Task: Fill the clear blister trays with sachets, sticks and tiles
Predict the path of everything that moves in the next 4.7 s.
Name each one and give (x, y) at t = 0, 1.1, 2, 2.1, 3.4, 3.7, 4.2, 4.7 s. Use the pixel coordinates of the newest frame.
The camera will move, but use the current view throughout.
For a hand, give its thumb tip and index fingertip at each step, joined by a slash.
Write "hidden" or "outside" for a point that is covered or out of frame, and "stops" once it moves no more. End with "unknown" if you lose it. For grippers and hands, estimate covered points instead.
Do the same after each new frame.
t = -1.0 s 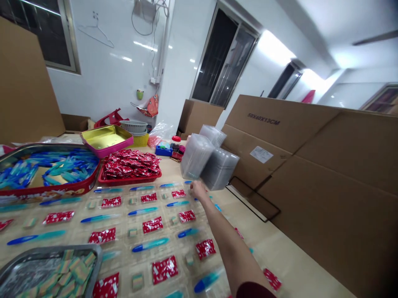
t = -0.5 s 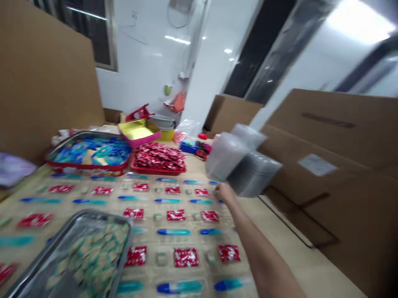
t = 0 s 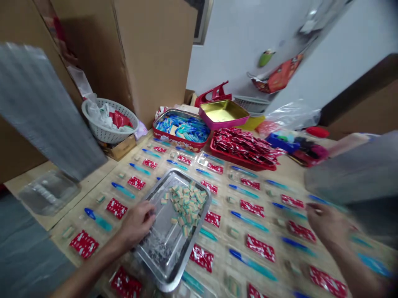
stack of green and tan tiles: hidden (157, 224) (153, 236) (153, 234) (150, 238) (149, 234) (149, 232) (147, 242)
left hand: (154, 214)/(158, 214) (146, 230)/(155, 222) (151, 239)/(147, 238) (150, 241)/(147, 238) (143, 249)/(144, 242) (148, 238)/(149, 224) (146, 242)/(146, 234) (142, 247)/(149, 243)

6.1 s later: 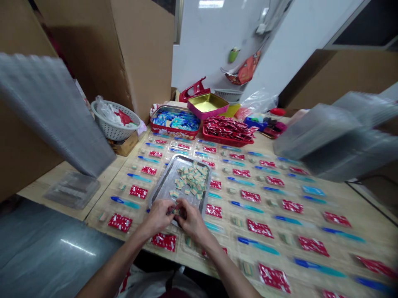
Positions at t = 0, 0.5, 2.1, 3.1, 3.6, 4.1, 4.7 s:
stack of green and tan tiles: (175, 210) (177, 210) (172, 210) outside outside (307, 293) (307, 293)
right hand: (179, 218)/(175, 205) (182, 218)/(177, 209) (176, 215)/(173, 208) outside outside outside (225, 220)/(222, 221)

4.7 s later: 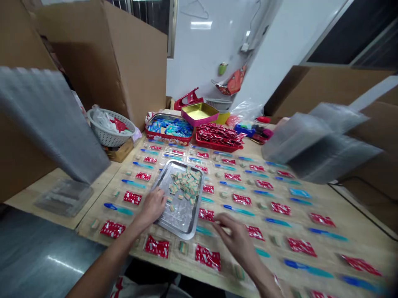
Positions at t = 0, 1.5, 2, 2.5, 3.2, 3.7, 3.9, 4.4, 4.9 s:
stack of green and tan tiles: hidden (175, 199) (174, 205) (171, 207) (172, 210) (169, 214) (169, 214) (168, 215) (171, 217)
left hand: (164, 197)/(165, 199) (174, 204)/(175, 202) (175, 209)/(173, 204) (171, 210)/(171, 207) (171, 211)/(172, 209) (164, 214)/(169, 215) (164, 219)/(170, 217) (165, 220)/(169, 217) (167, 223)/(172, 218)
right hand: (215, 223)/(212, 224) (177, 204)/(176, 201) (178, 203)/(179, 202) (177, 209)/(175, 209) (177, 212)/(174, 211) (177, 219)/(171, 219) (176, 221)/(172, 221) (175, 222)/(171, 218) (178, 223)/(173, 219)

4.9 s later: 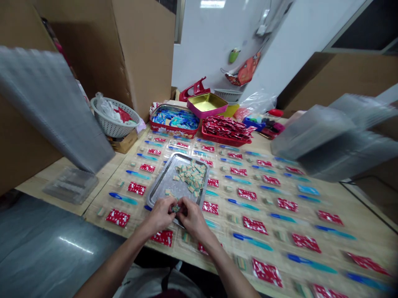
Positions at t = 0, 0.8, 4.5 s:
left hand: (171, 213)/(177, 210) (172, 213)/(179, 211) (166, 192)/(167, 191)
right hand: (182, 214)/(178, 210) (185, 213)/(180, 210) (303, 246)/(297, 244)

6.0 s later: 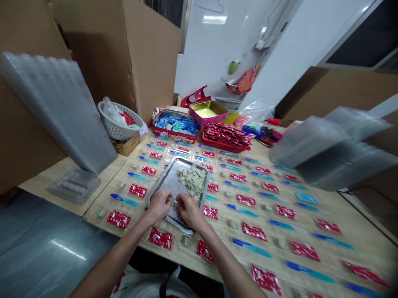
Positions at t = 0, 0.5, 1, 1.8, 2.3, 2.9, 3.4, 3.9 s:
stack of green and tan tiles: (175, 202) (175, 205) (176, 205) (176, 203) (178, 206) stops
left hand: (168, 200)/(173, 199) (168, 208)/(174, 205) (169, 209)/(175, 206) (168, 205)/(175, 203) (172, 207)/(177, 206) (173, 213)/(177, 208) (174, 212)/(177, 211) (174, 208)/(177, 207)

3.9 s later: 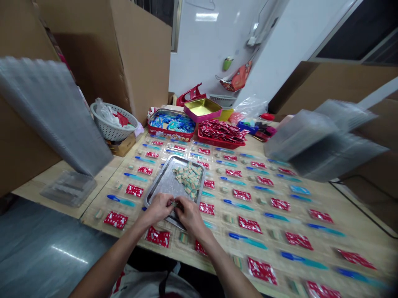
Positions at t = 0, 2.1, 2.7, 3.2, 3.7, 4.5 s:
stack of green and tan tiles: (175, 204) (332, 252) stops
stack of green and tan tiles: hidden hidden hidden hidden (188, 183) (172, 195)
right hand: (180, 209)/(174, 203) (345, 253)/(334, 249) (340, 253)/(334, 255) (266, 205)/(264, 204) (196, 189)/(192, 187) (179, 202)/(174, 203)

